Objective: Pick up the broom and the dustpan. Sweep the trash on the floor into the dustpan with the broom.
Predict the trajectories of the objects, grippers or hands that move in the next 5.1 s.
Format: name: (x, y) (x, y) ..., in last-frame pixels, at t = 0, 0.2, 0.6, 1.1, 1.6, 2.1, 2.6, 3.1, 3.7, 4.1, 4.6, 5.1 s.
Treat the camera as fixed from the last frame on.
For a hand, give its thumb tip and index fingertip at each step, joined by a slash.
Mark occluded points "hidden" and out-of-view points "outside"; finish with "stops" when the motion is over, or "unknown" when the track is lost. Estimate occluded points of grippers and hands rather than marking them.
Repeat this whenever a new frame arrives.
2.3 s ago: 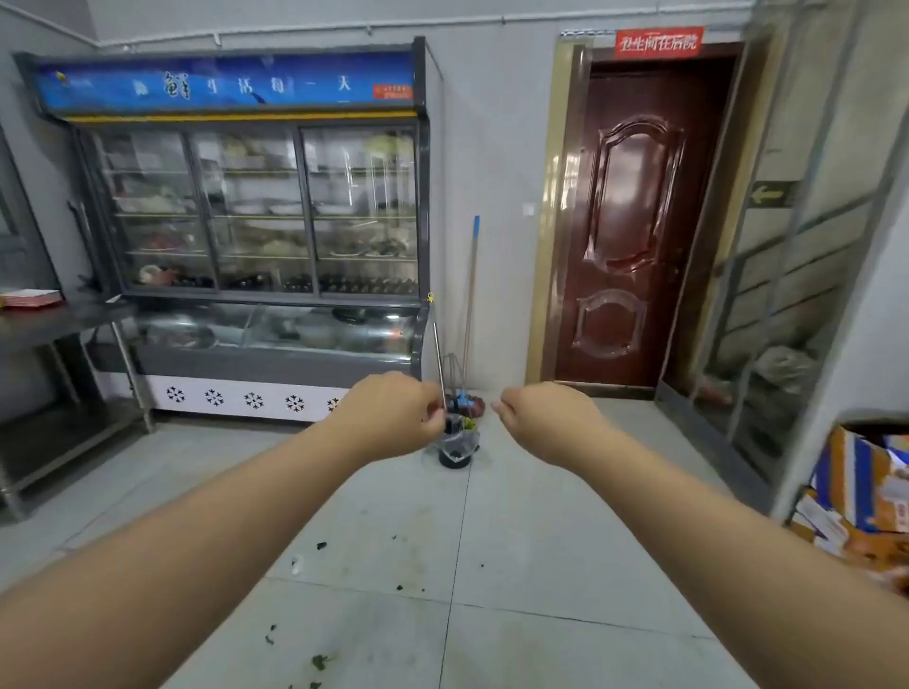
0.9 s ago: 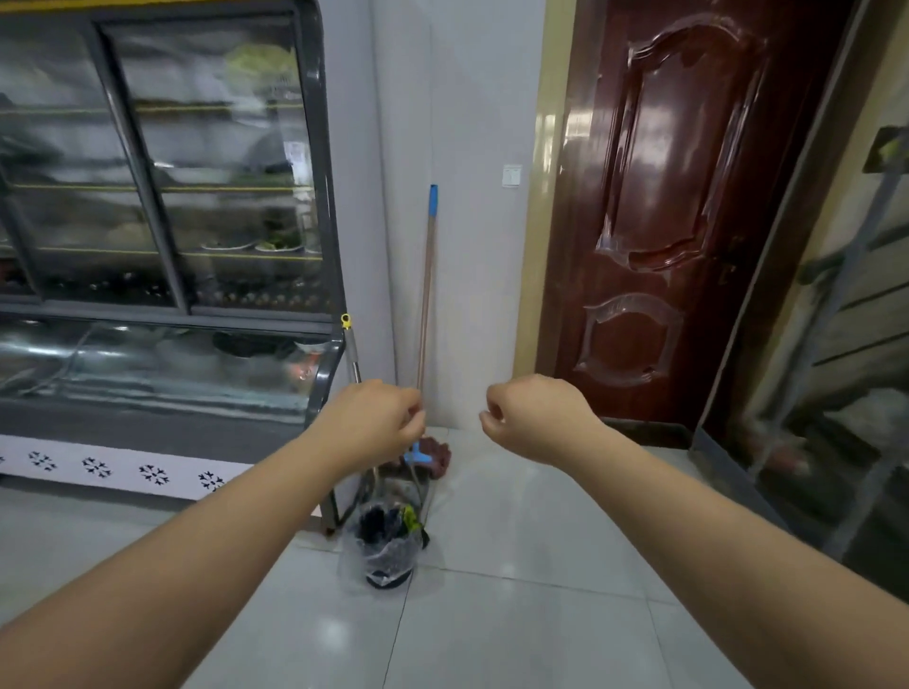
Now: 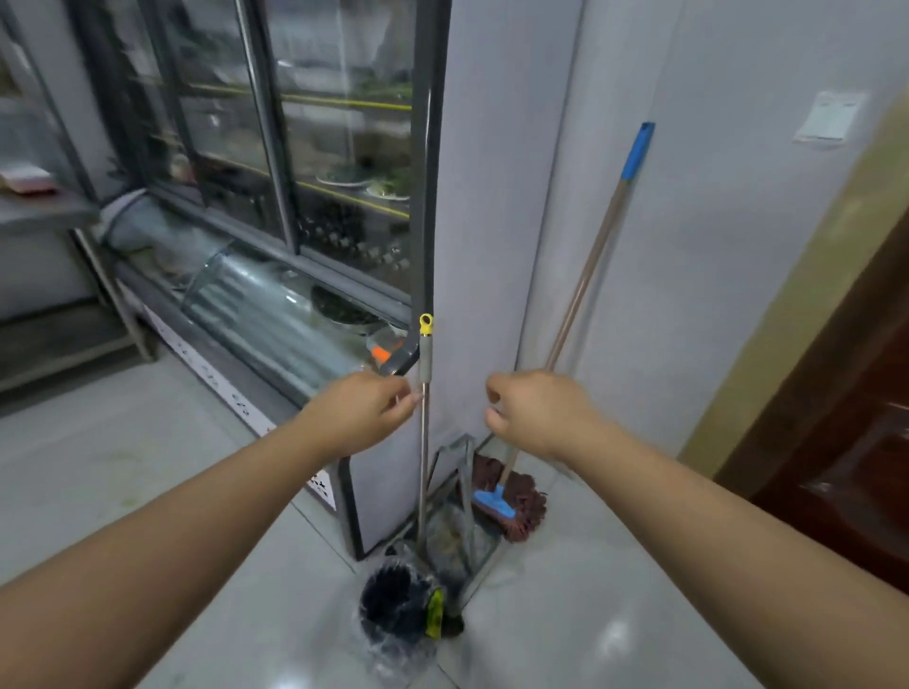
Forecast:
grey broom with metal handle and yellow tip: (423, 455) (423, 455) (423, 455) (423, 455) (423, 455) (423, 455) (433, 445) (471, 434) (550, 479) (574, 539) (613, 562) (630, 567)
grey metal dustpan: (454, 528) (454, 528) (454, 528) (454, 528) (454, 528) (454, 528) (452, 525) (473, 531) (565, 610) outside outside outside
left hand: (422, 389)/(404, 405) (445, 378)/(433, 394) (442, 391)/(454, 406) (438, 396)/(457, 398) (453, 419)/(470, 413) (445, 453)/(464, 446) (451, 461)/(454, 452) (487, 462)/(495, 447) (607, 569)/(617, 543) (645, 640)/(656, 615) (668, 670)/(669, 635) (682, 674)/(681, 638)
right hand: (484, 395)/(493, 387) (502, 377)/(503, 375) (486, 373)/(489, 377) (475, 390)/(482, 394) (456, 410)/(468, 407) (429, 443)/(426, 442) (428, 444)/(424, 445) (466, 430)/(458, 431) (539, 475)/(541, 473) (572, 534)/(563, 535) (622, 568)/(614, 576) (630, 548)/(636, 568)

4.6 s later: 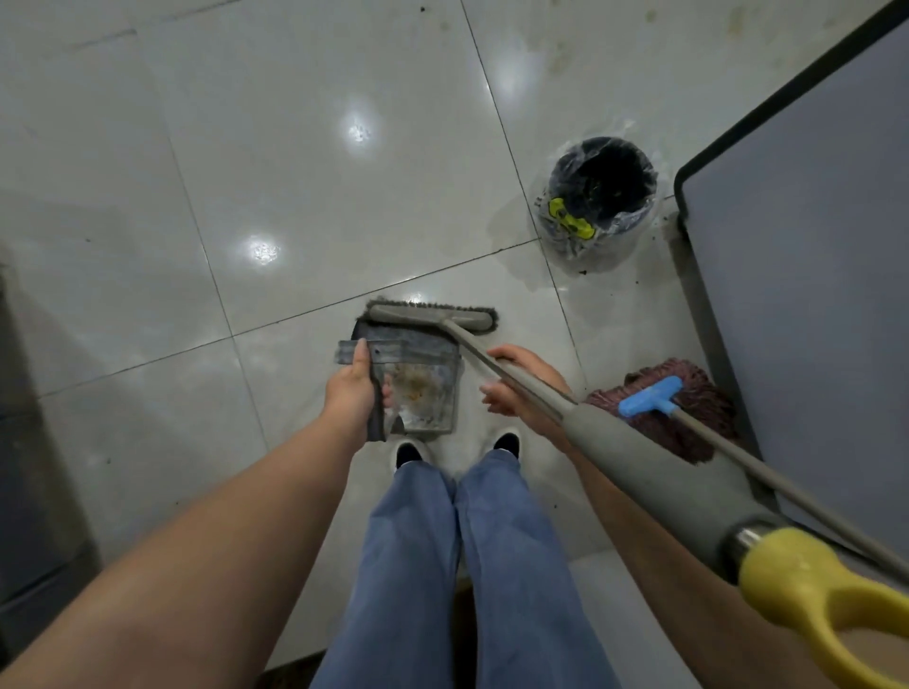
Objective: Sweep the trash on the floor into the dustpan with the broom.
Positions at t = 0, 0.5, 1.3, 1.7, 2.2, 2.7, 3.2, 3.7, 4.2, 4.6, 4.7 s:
grey broom with metal handle and yellow tip: (497, 367) (474, 394) (488, 290) outside outside outside outside outside outside outside outside
grey metal dustpan: (408, 376) (396, 381) (373, 331) (369, 170) outside outside outside outside outside outside outside
left hand: (362, 339)/(384, 373) (346, 346)/(371, 381) (277, 244)/(304, 302) outside/(291, 59) outside outside outside outside outside outside outside
right hand: (482, 370)/(481, 356) (498, 415)/(470, 408) (502, 328)/(513, 361) (558, 80)/(570, 109) outside outside outside outside outside outside outside

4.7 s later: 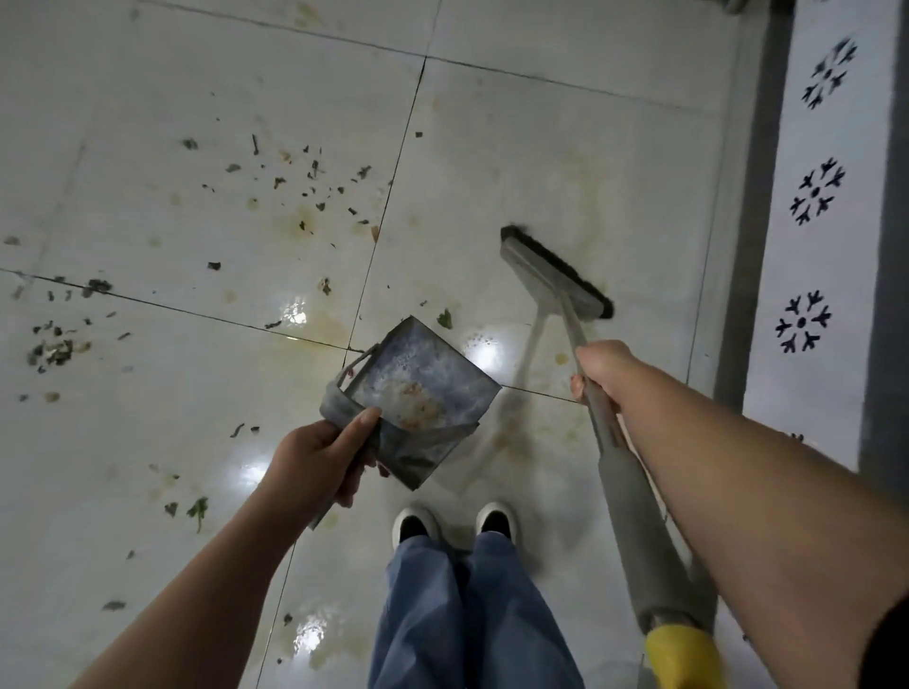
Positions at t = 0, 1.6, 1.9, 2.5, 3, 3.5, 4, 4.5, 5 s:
grey broom with metal handle and yellow tip: (577, 335) (343, 493) (335, 527) (371, 653) (415, 681) outside outside outside outside
grey metal dustpan: (418, 401) (164, 618) (143, 658) outside outside outside outside outside outside
clump of white tissue and leaf scraps: hidden (333, 446) (321, 460) (302, 544) (287, 560) (287, 560) (164, 620) (183, 604) (183, 604)
left hand: (369, 408)/(362, 463) (125, 610)/(127, 675) (101, 642)/outside outside outside outside outside outside outside
right hand: (580, 364)/(571, 365) (350, 485)/(334, 504) (357, 535)/(352, 558) (397, 649)/(390, 688) (422, 666)/outside outside outside outside outside

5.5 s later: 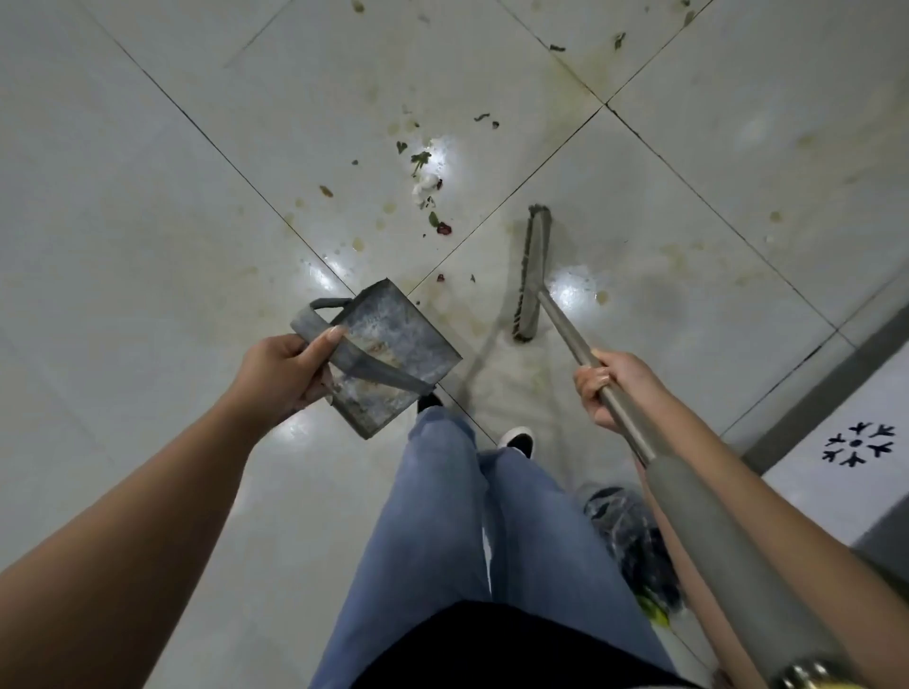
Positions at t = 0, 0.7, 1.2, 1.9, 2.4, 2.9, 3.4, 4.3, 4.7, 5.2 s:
grey broom with metal handle and yellow tip: (574, 341) (389, 297) (348, 301) (342, 258) (323, 285) (282, 344) (237, 381) (211, 285) (262, 274) (291, 168)
grey metal dustpan: (384, 355) (257, 337) (161, 263) (210, 232) (120, 180) (100, 189) (123, 256) (124, 143) (140, 125) (154, 74)
clump of white tissue and leaf scraps: (426, 188) (376, 182) (303, 160) (386, 171) (409, 185) (409, 185) (409, 185) (409, 185) (409, 185) (407, 163)
left hand: (339, 327)/(326, 373) (207, 302)/(189, 347) (139, 261)/(126, 305) (166, 198)/(141, 233) (115, 162)/(74, 190) (125, 180)/(73, 200) (116, 215)/(64, 225) (131, 160)/(79, 157) (142, 122)/(92, 121) (150, 44)/(111, 53)
right hand: (584, 351)/(587, 363) (404, 302)/(392, 311) (360, 307)/(351, 304) (355, 267)/(341, 261) (331, 291)/(311, 287) (291, 360)/(263, 358) (242, 389)/(225, 386) (209, 299)/(187, 299) (262, 289)/(249, 280) (292, 184)/(272, 178)

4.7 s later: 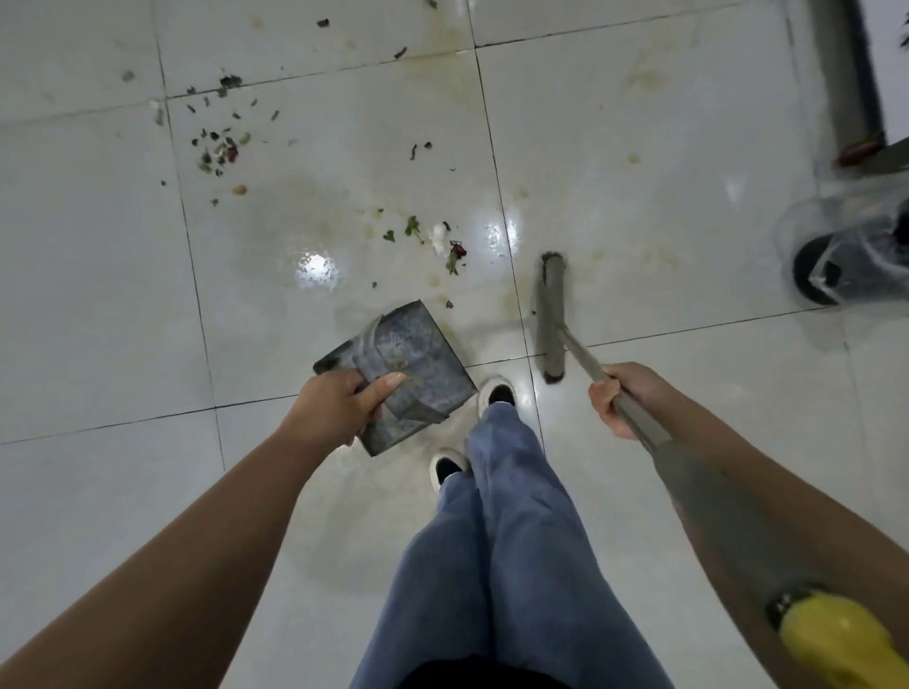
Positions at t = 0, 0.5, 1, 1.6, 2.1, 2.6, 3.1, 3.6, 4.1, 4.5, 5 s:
grey broom with metal handle and yellow tip: (589, 364) (529, 265) (469, 247) (384, 262) (232, 186) (22, 142) outside outside outside outside outside
grey metal dustpan: (401, 374) (354, 330) (307, 283) (201, 287) (40, 271) outside outside outside outside outside outside
clump of white tissue and leaf scraps: (440, 240) (421, 232) (416, 227) (412, 226) (395, 235) stops
left hand: (398, 370)/(370, 415) (330, 313)/(311, 356) (295, 282)/(270, 321) (198, 286)/(179, 318) outside outside outside outside outside outside outside
right hand: (597, 376)/(601, 375) (535, 278)/(540, 282) (483, 255)/(480, 256) (394, 276)/(382, 275) (256, 195)/(232, 198) (43, 152)/(31, 150) outside outside/(32, 88) outside outside outside

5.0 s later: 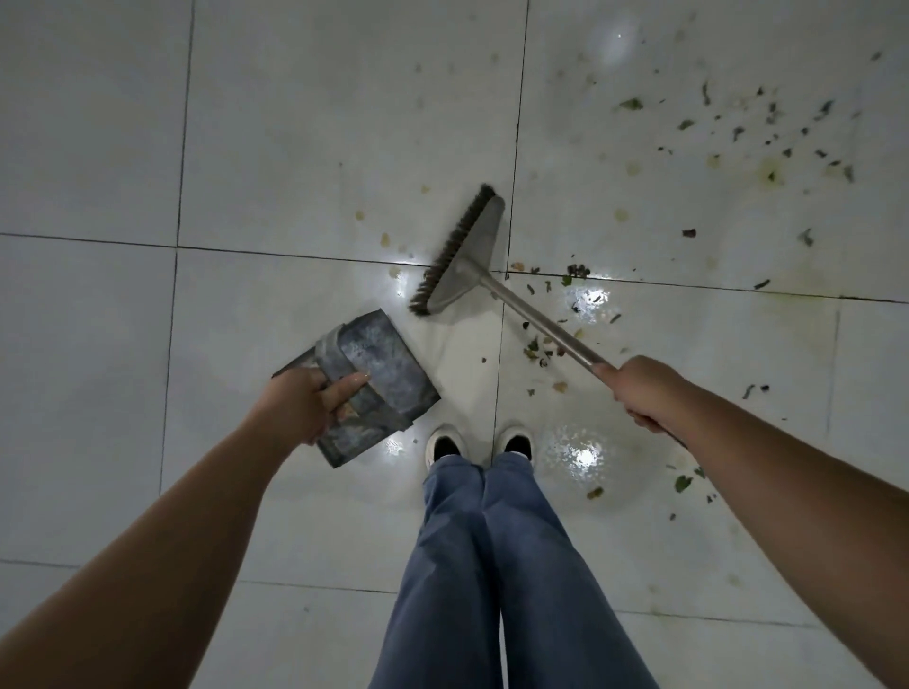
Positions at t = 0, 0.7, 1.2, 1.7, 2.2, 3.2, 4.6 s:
grey broom with metal handle and yellow tip: (575, 348) (669, 418) (607, 361) (728, 437) (670, 442) (748, 519) (893, 592)
grey metal dustpan: (364, 385) (388, 413) (421, 385) (460, 386) (492, 388) (625, 409) (782, 364)
clump of white tissue and leaf scraps: (692, 483) (692, 483) (692, 483) (692, 483) (692, 483) (692, 483) (735, 472)
cluster of small vegetable scraps: (547, 334) (571, 349) (577, 344) (642, 364) (654, 360) (742, 408) (846, 468)
left hand: (362, 376)/(334, 411) (389, 392)/(358, 436) (424, 371)/(391, 404) (458, 381)/(429, 402) (497, 383)/(453, 412) (637, 402)/(591, 420) (786, 340)/(752, 348)
right hand: (593, 364)/(618, 404) (687, 428)/(724, 477) (621, 385)/(639, 422) (736, 461)/(771, 519) (681, 459)/(710, 505) (761, 536)/(787, 587) (882, 635)/(902, 658)

